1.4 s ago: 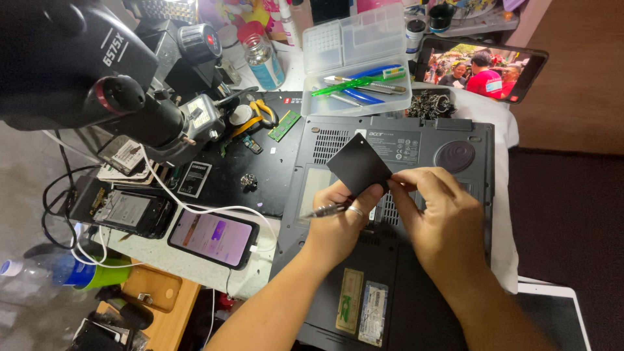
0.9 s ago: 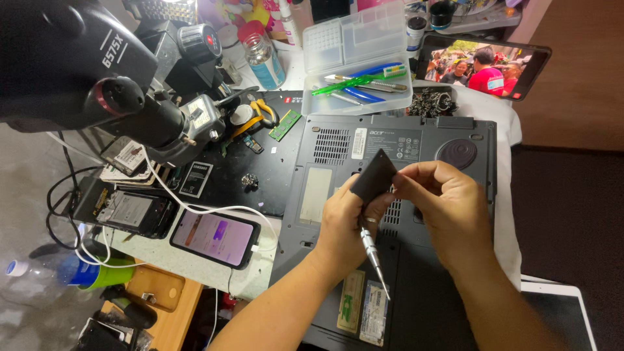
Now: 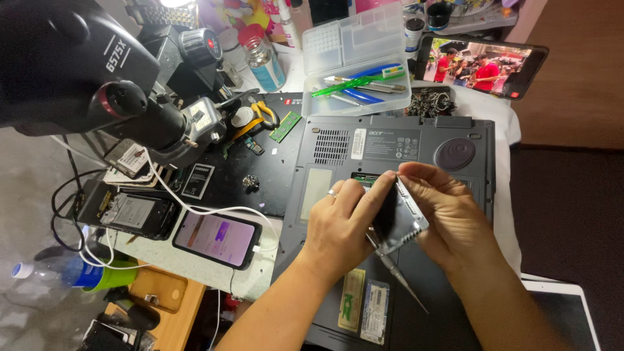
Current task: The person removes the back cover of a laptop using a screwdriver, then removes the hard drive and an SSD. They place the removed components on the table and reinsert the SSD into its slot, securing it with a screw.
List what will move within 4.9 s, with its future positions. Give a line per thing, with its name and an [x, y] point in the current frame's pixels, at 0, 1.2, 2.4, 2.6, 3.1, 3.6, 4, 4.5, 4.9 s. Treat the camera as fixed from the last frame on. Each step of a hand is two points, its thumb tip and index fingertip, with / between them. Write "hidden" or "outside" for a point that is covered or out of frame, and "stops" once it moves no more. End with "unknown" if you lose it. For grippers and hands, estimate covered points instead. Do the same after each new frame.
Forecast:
small black laptop cover panel: [398, 216] [399, 215] [404, 213] [399, 211] [434, 182] [417, 201] [420, 171] [395, 176] [404, 174]
silver precision screwdriver: [392, 268] [397, 271] [383, 256] [379, 247] [326, 150] [382, 173] [367, 172] [279, 130] [292, 140]
left hand: [381, 219]/[390, 170] [371, 214]/[381, 175] [369, 207]/[389, 174] [364, 201]/[384, 173] [331, 164]/[319, 180] [387, 199]/[393, 192] [380, 187]/[383, 185] [282, 144]/[272, 147] [279, 154]/[278, 156]
right hand: [414, 177]/[409, 170] [414, 181]/[432, 151] [420, 170]/[417, 159] [412, 181]/[412, 164] [443, 165]/[448, 142] [410, 176]/[406, 165] [404, 182]/[402, 157] [384, 192]/[394, 153] [386, 194]/[404, 137]

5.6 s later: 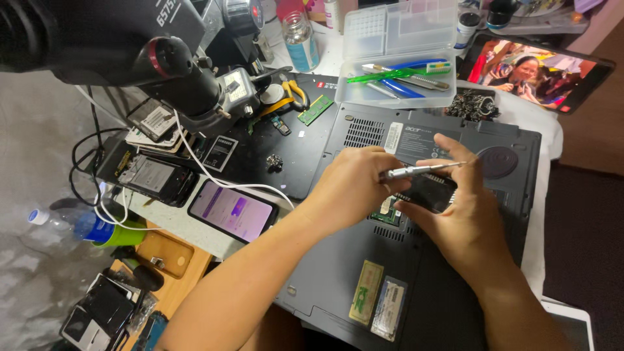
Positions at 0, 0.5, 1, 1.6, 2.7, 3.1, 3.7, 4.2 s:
small black laptop cover panel: [429, 191] [414, 190] [342, 178] [305, 154] [301, 158] stops
silver precision screwdriver: [411, 172] [388, 224] [349, 225] [321, 171] [299, 169] [283, 165] [277, 165] [306, 165]
left hand: [405, 184]/[402, 173] [374, 209]/[383, 199] [323, 210]/[326, 201] [304, 179]/[295, 179] [285, 170]/[288, 163] [272, 171]/[280, 152] [272, 161]/[286, 144] [284, 168]/[299, 157]
right hand: [396, 208]/[441, 139] [396, 214]/[430, 142] [385, 231]/[415, 145] [389, 216]/[408, 155] [393, 211]/[396, 175] [393, 212]/[397, 182] [450, 345]/[438, 325] outside/[444, 339]

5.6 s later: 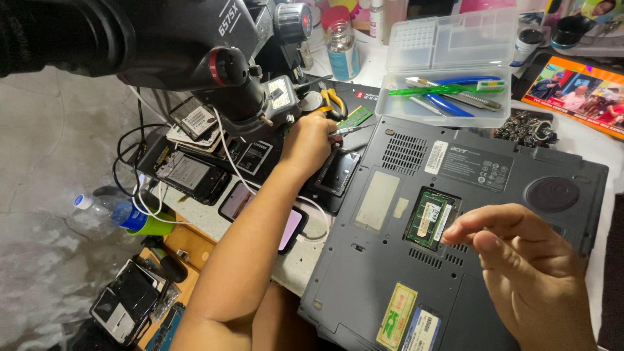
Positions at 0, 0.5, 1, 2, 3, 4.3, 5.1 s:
silver precision screwdriver: [346, 131] [345, 129] [338, 141] [337, 150] [403, 236] [402, 309] [417, 303]
left hand: [329, 137]/[337, 136] [333, 137]/[334, 137] [321, 146]/[333, 138] [344, 162]/[318, 165] [424, 214]/[407, 217] [399, 271]/[411, 257] [403, 269]/[415, 260]
right hand: [489, 236]/[471, 225] [488, 236]/[470, 225] [489, 232]/[470, 222] [452, 236]/[458, 207] [459, 233]/[467, 203] [440, 213]/[456, 189] [440, 212]/[455, 190]

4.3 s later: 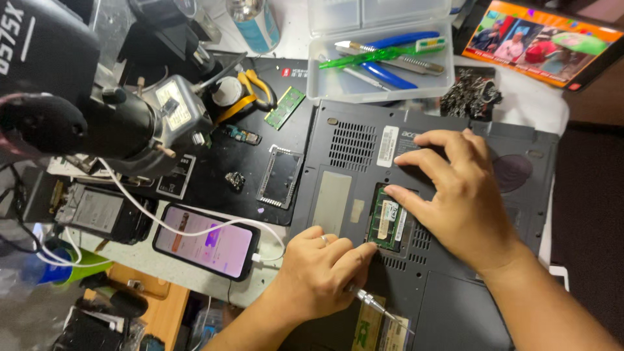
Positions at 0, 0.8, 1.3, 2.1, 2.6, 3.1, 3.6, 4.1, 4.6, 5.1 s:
silver precision screwdriver: [371, 301] [384, 291] [380, 294] [370, 267] [347, 236] [361, 227] [351, 233] [348, 222] [352, 226] [359, 224]
green memory module with white labels: [387, 218] [387, 218] [387, 218] [386, 219] [378, 213] [401, 226] [410, 223] [399, 219] [401, 221] [401, 225]
left hand: [361, 259]/[370, 246] [365, 257]/[375, 247] [362, 262]/[375, 248] [371, 240]/[365, 235] [365, 224]/[352, 226] [369, 222]/[361, 218] [386, 242]/[380, 202] [377, 228]/[368, 190] [376, 230]/[369, 193] [375, 234]/[370, 195]
right hand: [392, 191]/[404, 164] [392, 189]/[403, 164] [394, 185]/[403, 169] [401, 197]/[385, 192] [397, 190]/[383, 177] [409, 232]/[405, 185] [421, 209]/[414, 174] [415, 223]/[412, 185] [416, 231]/[412, 196] [417, 235]/[414, 199]

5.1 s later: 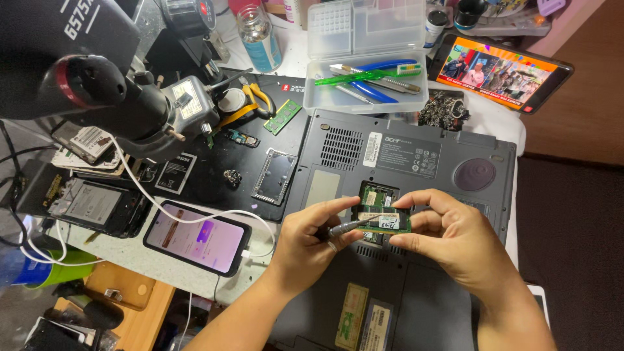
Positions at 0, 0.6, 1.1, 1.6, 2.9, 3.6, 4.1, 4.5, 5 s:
silver precision screwdriver: [345, 227] [348, 231] [352, 253] [371, 266] [311, 207] [268, 92] [266, 91] [339, 237] [325, 245]
green memory module with white labels: [382, 220] [383, 220] [399, 246] [393, 254] [381, 221] [321, 151] [285, 109] [287, 115] [287, 115]
left hand: [360, 236]/[356, 200] [364, 241]/[355, 206] [363, 251]/[362, 219] [366, 270]/[372, 233] [323, 212]/[326, 201] [270, 106]/[263, 94] [272, 103]/[263, 99] [325, 245]/[325, 250] [318, 260]/[311, 255]
right hand: [398, 241]/[397, 209] [398, 238]/[396, 207] [403, 239]/[402, 182] [394, 238]/[399, 175] [414, 219]/[414, 177] [410, 193]/[401, 177] [425, 180]/[416, 183] [592, 173]/[530, 214] [514, 170]/[528, 163]

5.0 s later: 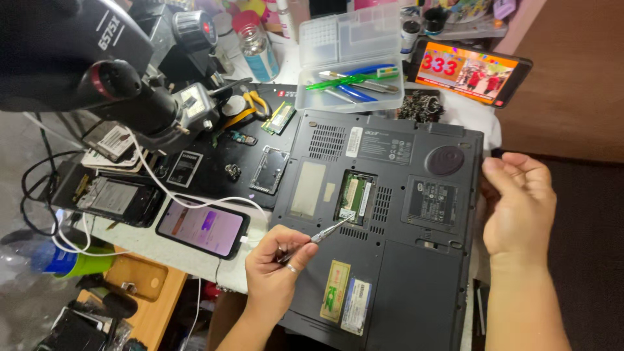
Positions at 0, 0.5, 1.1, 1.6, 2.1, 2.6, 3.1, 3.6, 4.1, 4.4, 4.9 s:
silver precision screwdriver: [319, 236] [310, 229] [330, 196] [348, 164] hidden hidden hidden hidden hidden hidden hidden
left hand: [312, 250]/[306, 244] [310, 237]/[301, 225] [334, 168]/[340, 159] [336, 166]/[350, 151] [348, 164]/[352, 163] [347, 166]/[343, 169] [340, 173]/[332, 173] [332, 165]/[329, 166] [352, 158]/[351, 155] [358, 159]/[370, 150] [348, 151]/[366, 129]
right hand: [493, 162]/[507, 156] [434, 181]/[476, 152] [381, 215]/[392, 176] [382, 215]/[392, 175] [381, 213]/[393, 174] [381, 211]/[393, 173] [535, 158]/[529, 154] [517, 153]/[512, 151] stops

